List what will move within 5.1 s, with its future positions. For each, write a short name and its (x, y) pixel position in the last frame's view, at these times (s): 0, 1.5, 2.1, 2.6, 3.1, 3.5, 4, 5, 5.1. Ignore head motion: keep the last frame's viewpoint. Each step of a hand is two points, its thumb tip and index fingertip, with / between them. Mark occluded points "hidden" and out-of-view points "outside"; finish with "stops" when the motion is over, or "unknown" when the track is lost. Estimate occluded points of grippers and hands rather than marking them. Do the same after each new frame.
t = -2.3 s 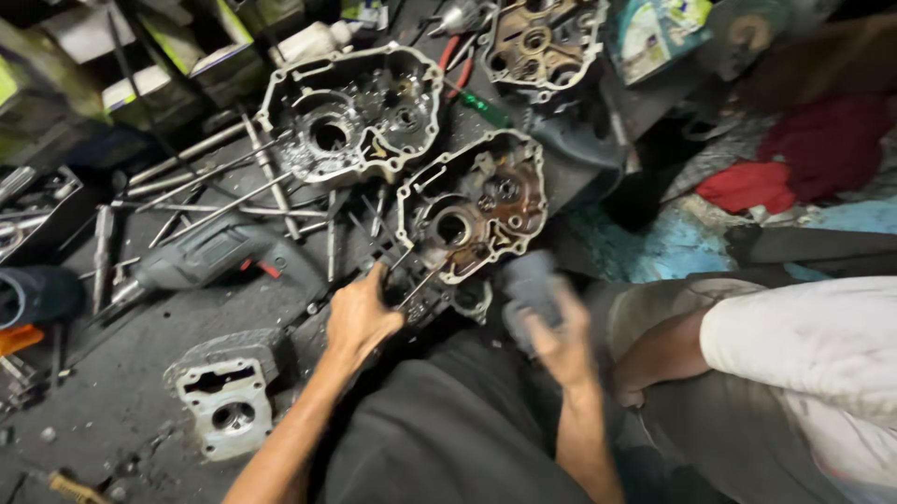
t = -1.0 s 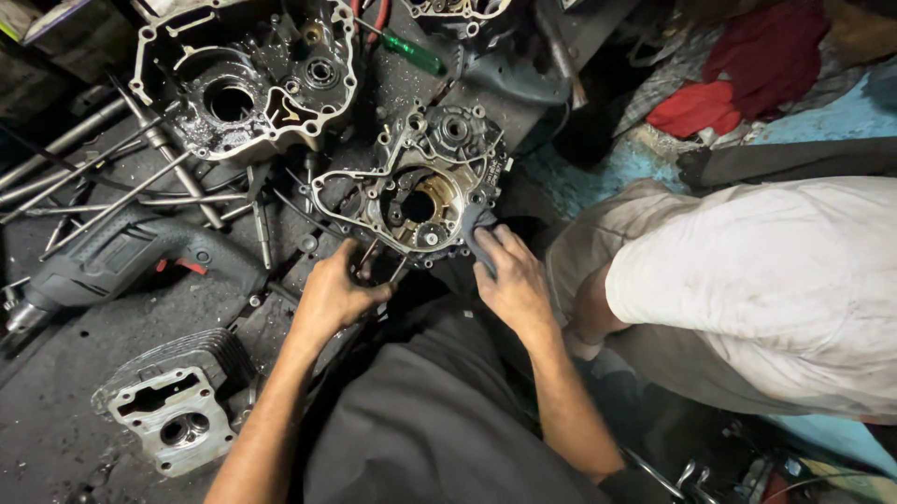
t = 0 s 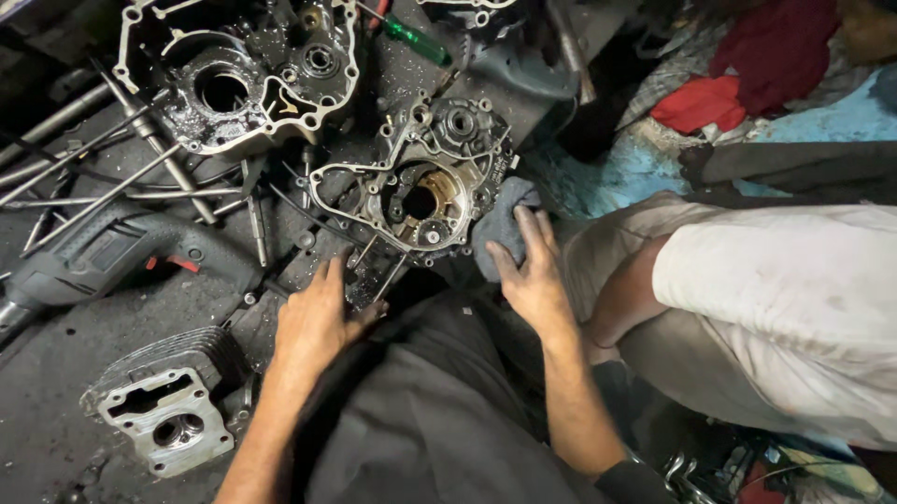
grey-blue cloth rag: (505, 224) (388, 98) (391, 93) (384, 85) (372, 103) (375, 111) (390, 136) (509, 231) (443, 270)
small grey crankcase half with two studs: (428, 185) (426, 184) (427, 179) (427, 175) (429, 174) (430, 176) (432, 179) (428, 161) (428, 161)
left hand: (382, 308)/(337, 249) (372, 287)/(341, 224) (373, 285)/(339, 220) (366, 288)/(323, 228) (362, 300)/(318, 243) (362, 314)/(319, 260) (343, 354)/(303, 300) (326, 396)/(292, 355) (335, 392)/(296, 341)
right hand: (493, 244)/(521, 207) (418, 111)/(378, 84) (416, 134)/(405, 85) (399, 132)/(385, 74) (405, 137)/(373, 101) (416, 136)/(381, 110) (440, 158)/(409, 125) (500, 255)/(527, 232) (457, 297)/(461, 264)

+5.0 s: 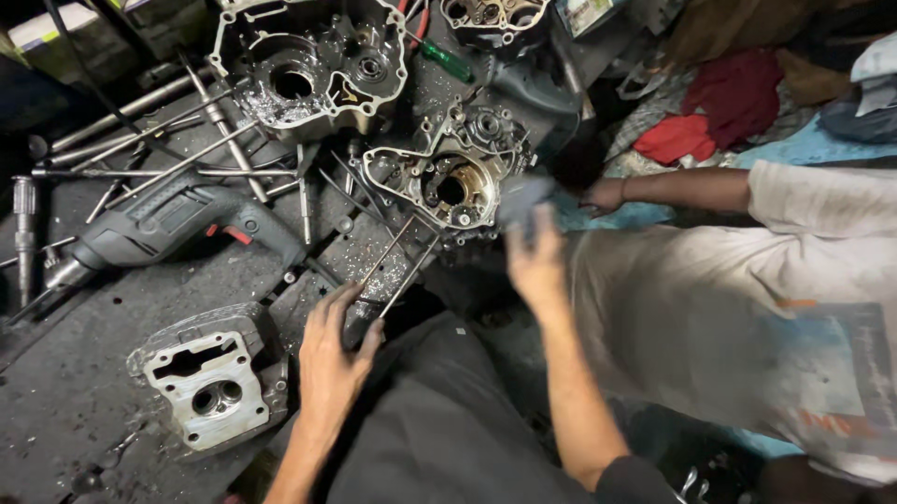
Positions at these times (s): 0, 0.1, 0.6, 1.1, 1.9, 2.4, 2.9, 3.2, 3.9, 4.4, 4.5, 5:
grey-blue cloth rag: (523, 202) (467, 237) (453, 235) (329, 43) outside (250, 30) (237, 50) (238, 32) outside (581, 8) outside hidden
small grey crankcase half with two studs: (455, 174) (455, 174) (455, 174) (455, 174) (455, 174) (455, 174) (455, 174) (455, 174) (455, 174) (455, 174) (455, 174) (445, 154)
large silver crankcase half with two studs: (311, 63) (311, 63) (311, 63) (311, 63) (314, 14) (322, 24) (321, 24) (319, 21) (324, 32) stops
left hand: (380, 324)/(355, 284) (384, 326)/(355, 278) (384, 303)/(354, 261) (398, 190)/(352, 173) (254, 60)/outside (249, 74)/(196, 8) (230, 80)/(191, 20) (234, 83)/(190, 22) (415, 124)/(391, 100) (426, 142)/(408, 128) (431, 143)/(403, 130) (421, 231)/(369, 205)
right hand: (515, 223)/(537, 201) (480, 260)/(483, 231) (465, 237)/(485, 203) (367, 75)/(340, 45) outside (270, 26)/outside (266, 61)/(228, 31) (270, 32)/(239, 11) (573, 4)/outside (588, 8)/outside outside outside

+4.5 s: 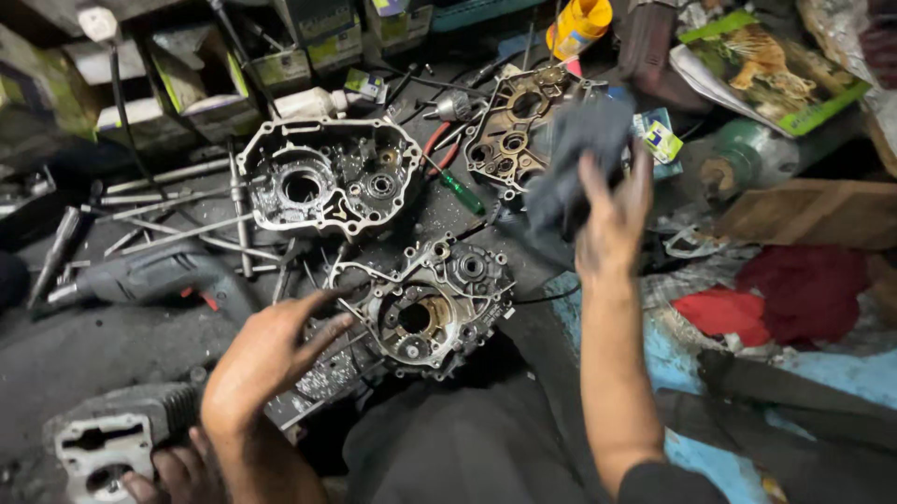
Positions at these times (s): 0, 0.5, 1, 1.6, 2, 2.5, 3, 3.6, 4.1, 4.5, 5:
small grey crankcase half with two studs: (428, 308) (431, 290) (463, 312) (454, 294) (452, 303) (447, 307) (455, 299) stops
large silver crankcase half with two studs: (331, 178) (331, 178) (331, 178) (331, 178) (320, 158) (362, 171) (530, 140) (743, 165) (761, 194) (775, 218) (564, 194)
left hand: (351, 321)/(338, 293) (369, 369)/(329, 326) (440, 405)/(406, 387) (447, 376)/(406, 353) (444, 383)/(406, 355) (424, 366)/(398, 355) (346, 326)/(338, 329) (334, 194)/(339, 172) (358, 143)/(367, 129) (358, 114)/(352, 107) (290, 340)/(290, 334)
right hand: (585, 162)/(624, 124) (598, 168)/(588, 145) (579, 179)/(562, 177) (436, 226)/(422, 209) (377, 227)/(316, 176) (417, 223)/(365, 198) (600, 179)/(587, 77) (772, 214)/(814, 120) unknown

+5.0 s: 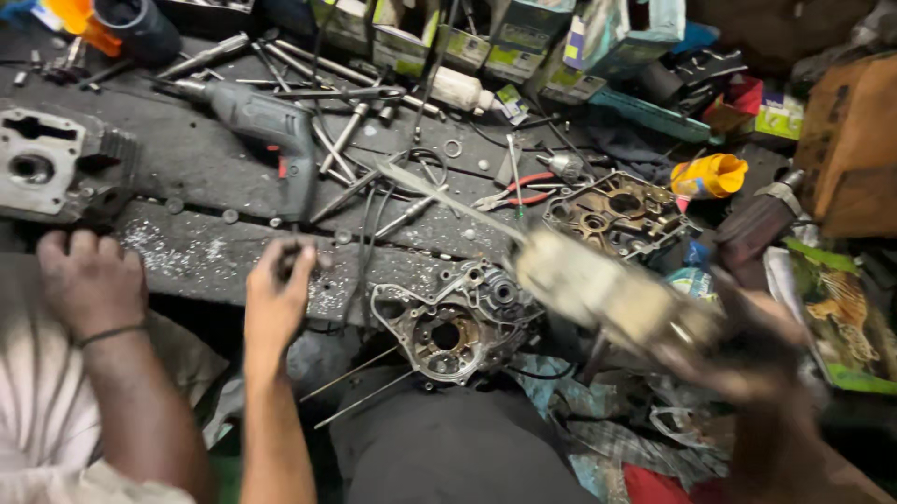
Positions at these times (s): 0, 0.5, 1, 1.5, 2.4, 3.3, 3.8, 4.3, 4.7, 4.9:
large silver crankcase half with two studs: (617, 297) (472, 139) (468, 168) stops
steel reamer with fluted end: (205, 57) (205, 57) (205, 57) (205, 57) (205, 57) (205, 57) (339, 210) (453, 339) (531, 428) (552, 465)
steel tap wrench: (350, 193) (350, 193) (350, 193) (364, 180) (355, 198) (353, 233) stops
left hand: (311, 250)/(314, 246) (315, 349)/(315, 339) (346, 231)/(331, 220) (328, 166)/(322, 161) (305, 183)/(304, 184) (256, 89)/(231, 84) unknown
right hand: (661, 354)/(706, 283) (491, 203)/(468, 167) (512, 287)/(491, 245) (537, 342)/(523, 305) (499, 354)/(492, 319) (472, 344)/(463, 306) (480, 394)/(483, 358) (516, 378)/(493, 352) (548, 445)/(538, 441) (566, 475)/(559, 476)

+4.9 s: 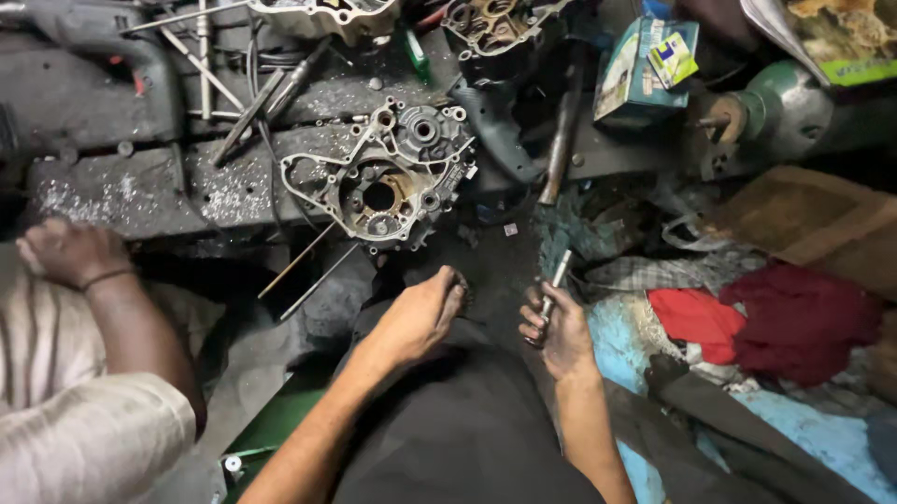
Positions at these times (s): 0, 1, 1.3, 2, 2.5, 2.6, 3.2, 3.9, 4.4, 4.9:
steel reamer with fluted end: (552, 294) (528, 254) (518, 238) (432, 123) (425, 66) (426, 67) (419, 118) (416, 115) (412, 107) (419, 104)
left hand: (459, 296)/(457, 283) (350, 106)/(347, 94) (355, 109)/(353, 96) (365, 115)/(364, 109) stops
right hand: (547, 285)/(541, 289) (507, 240)/(503, 237) (489, 213)/(479, 200) (380, 96)/(369, 55) (381, 58)/(368, 25) (375, 53)/(361, 17) (375, 84)/(358, 50) (377, 74)/(364, 47) (370, 78)/(358, 53) (377, 73)/(367, 50)

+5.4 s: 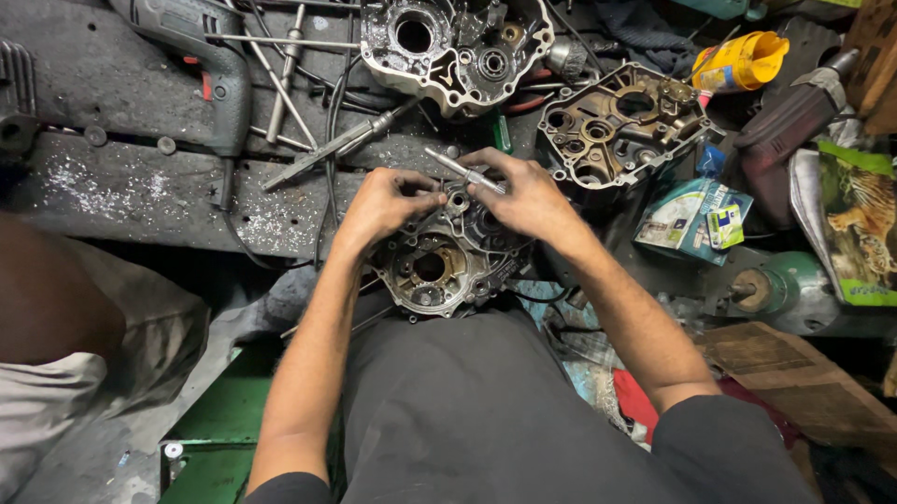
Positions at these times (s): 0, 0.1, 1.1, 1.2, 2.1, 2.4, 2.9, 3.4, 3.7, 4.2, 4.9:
steel reamer with fluted end: (464, 171) (465, 170) (461, 169) (470, 164) (509, 143) (514, 157) (513, 167) (515, 173) (515, 181) (518, 199) (515, 233)
small thin metal pin: (442, 185) (441, 185) (440, 184) (442, 187) hidden hidden (440, 215) (389, 194) (434, 214) (428, 223) hidden
left hand: (441, 201)/(435, 192) (443, 200)/(437, 192) (442, 200)/(432, 192) (442, 199)/(433, 189) (424, 242)/(420, 228) (415, 220)/(408, 205) (438, 235)/(435, 216) (380, 217)/(383, 199) (417, 243)/(419, 223) (431, 250)/(433, 232) (390, 251)/(384, 241)
right hand: (470, 189)/(463, 161) (467, 187)/(460, 158) (466, 192)/(462, 163) (475, 189)/(471, 159) (511, 170)/(510, 135) (515, 179)/(516, 147) (512, 189)/(514, 158) (515, 195)/(518, 167) (516, 206)/(518, 176) (520, 220)/(522, 193) (524, 240)/(514, 230)

